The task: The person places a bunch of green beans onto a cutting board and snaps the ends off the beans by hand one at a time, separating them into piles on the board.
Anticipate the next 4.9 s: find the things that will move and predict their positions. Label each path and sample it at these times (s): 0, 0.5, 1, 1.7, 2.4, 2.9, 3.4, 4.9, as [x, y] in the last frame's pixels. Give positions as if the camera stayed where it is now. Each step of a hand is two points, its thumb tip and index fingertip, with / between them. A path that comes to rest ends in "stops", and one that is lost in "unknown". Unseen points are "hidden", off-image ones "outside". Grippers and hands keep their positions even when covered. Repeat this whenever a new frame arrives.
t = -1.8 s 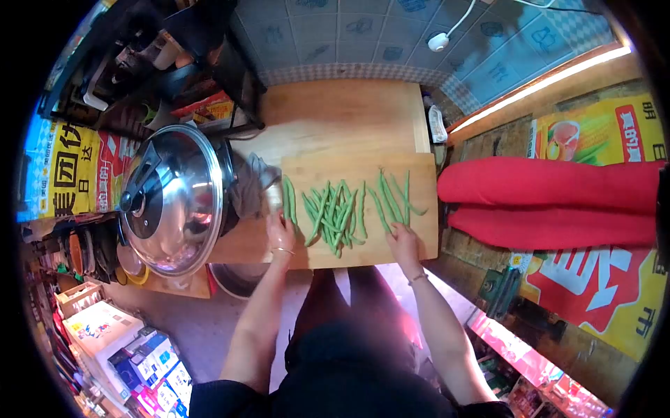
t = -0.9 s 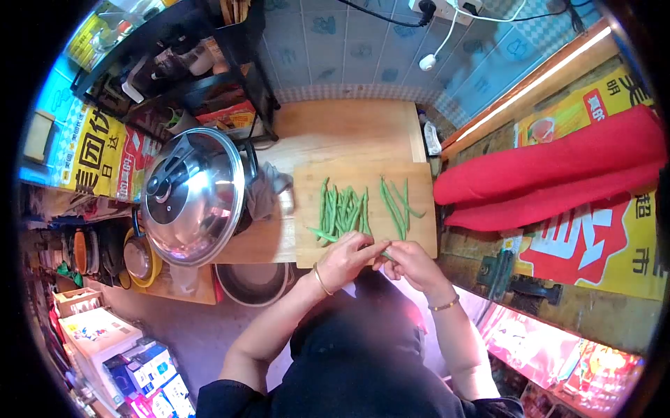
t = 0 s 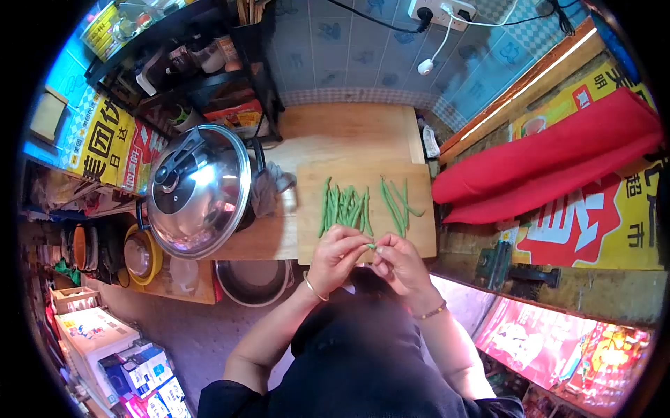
green bean: [366, 247] [288, 209] [302, 211] [351, 235] [281, 220] [316, 220] [324, 221] hidden
green bean: [393, 210] [393, 210] [393, 210] [393, 210] [393, 210] [393, 210] [393, 210] [427, 232]
left hand: [363, 248]/[365, 240] [244, 193]/[249, 184] [246, 190]/[252, 179] [343, 240]/[353, 229] [246, 203]/[251, 197] [312, 192]/[314, 194] [332, 193]/[331, 189] [426, 236]/[433, 226]
right hand: [378, 247]/[378, 246] [409, 257]/[408, 255] [384, 243]/[379, 240] [364, 239]/[365, 234] [357, 250]/[355, 249] [335, 236]/[336, 231] [376, 282]/[374, 282] [437, 238]/[438, 232]

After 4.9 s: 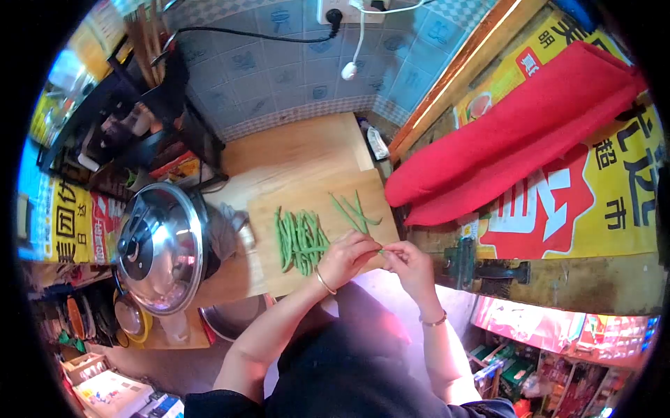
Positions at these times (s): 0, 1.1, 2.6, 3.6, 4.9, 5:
green bean: [375, 251] [275, 255] [302, 279] [247, 250] [262, 260] [267, 255]
left hand: [374, 256]/[378, 245] [326, 273]/[335, 261] [265, 253]/[275, 252] [186, 240]/[189, 235] [225, 241]/[227, 234] [234, 228]/[236, 221]
right hand: [386, 256]/[387, 248] [345, 268]/[346, 262] [342, 277]/[340, 281] [303, 281]/[299, 270] [368, 305]/[364, 305] [380, 312]/[376, 311]

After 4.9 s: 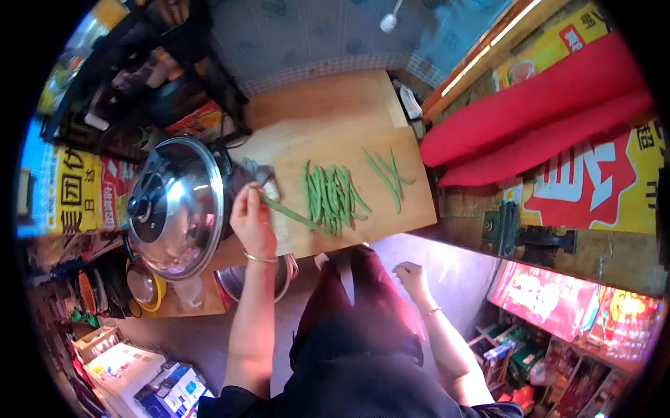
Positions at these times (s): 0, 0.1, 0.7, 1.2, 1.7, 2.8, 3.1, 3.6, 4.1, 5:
green bean: [292, 214] [298, 209] [319, 193] hidden hidden hidden hidden hidden hidden hidden
long green bean: [386, 181] [386, 181] [386, 181] [368, 183] [378, 218] [281, 213] [260, 208] [284, 213] [292, 217] [305, 204]
left hand: [251, 191]/[254, 184] [262, 177]/[263, 171] [333, 169]/[328, 163] [395, 203]/[408, 186] [401, 223]/[409, 207] [197, 204]/[202, 186] [176, 210]/[180, 189] [195, 204]/[203, 184] [225, 205]/[227, 194] [240, 186]/[248, 178]
right hand: [400, 269]/[396, 269] [410, 277]/[405, 277] [409, 219]/[411, 217] [409, 201]/[410, 195] [418, 216]/[415, 212] [441, 237]/[439, 235] [447, 225]/[447, 221] [375, 236]/[366, 227] [364, 245]/[361, 234] [395, 242]/[396, 239]

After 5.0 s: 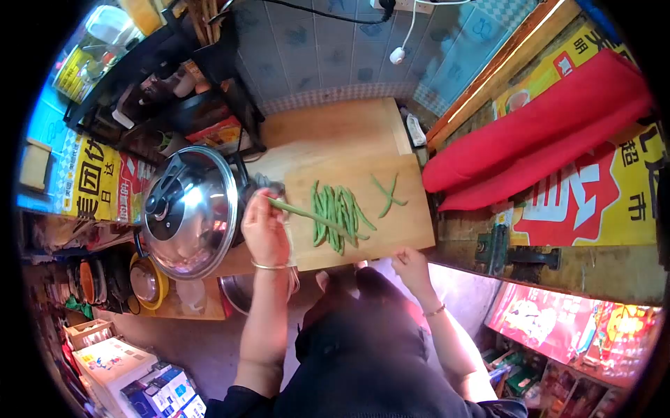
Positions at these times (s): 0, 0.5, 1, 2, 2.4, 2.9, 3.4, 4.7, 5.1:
long green bean: [314, 217] [340, 217] [339, 213] hidden hidden hidden hidden hidden hidden
curved green bean: [387, 194] [387, 194] [387, 194] [366, 226] [346, 231] [353, 244] [363, 245] hidden hidden
slender green bean: [390, 195] [390, 195] [390, 195] [390, 195] [390, 195] [390, 195] [390, 195] [391, 191] [362, 202]
left hand: [259, 197]/[266, 190] [326, 185]/[328, 187] [340, 192]/[335, 176] [349, 220]/[354, 213] [303, 211]/[310, 204] [336, 236]/[336, 216] [368, 253]/[370, 251] [391, 207]/[394, 210] [371, 222]/[371, 221]
right hand: [393, 259]/[394, 256] [407, 259]/[405, 256] [407, 212]/[412, 206] [398, 240]/[396, 239] [392, 246]/[388, 235] [380, 260]/[383, 258] [386, 259]/[381, 259] [399, 225]/[402, 220] [383, 237]/[387, 234]

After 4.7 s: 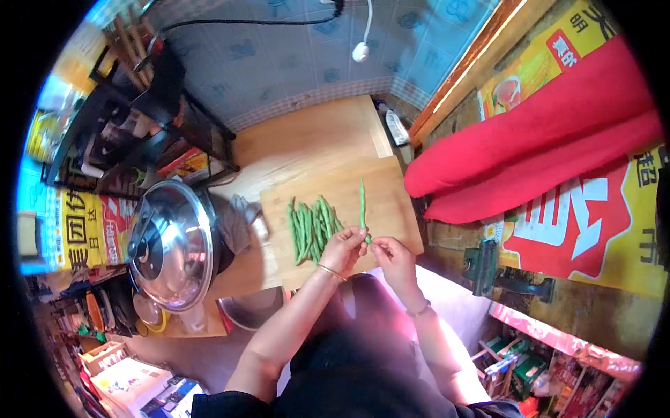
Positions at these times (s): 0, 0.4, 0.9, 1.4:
slender green bean: [363, 211] [330, 231] [341, 254] [335, 285]
left hand: [363, 231]/[367, 233] [339, 253]/[340, 252] [338, 276]/[342, 280] [329, 286]/[316, 266]
right hand: [374, 248]/[377, 242] [353, 269]/[356, 266] [345, 299]/[346, 298] [355, 291]/[357, 293]

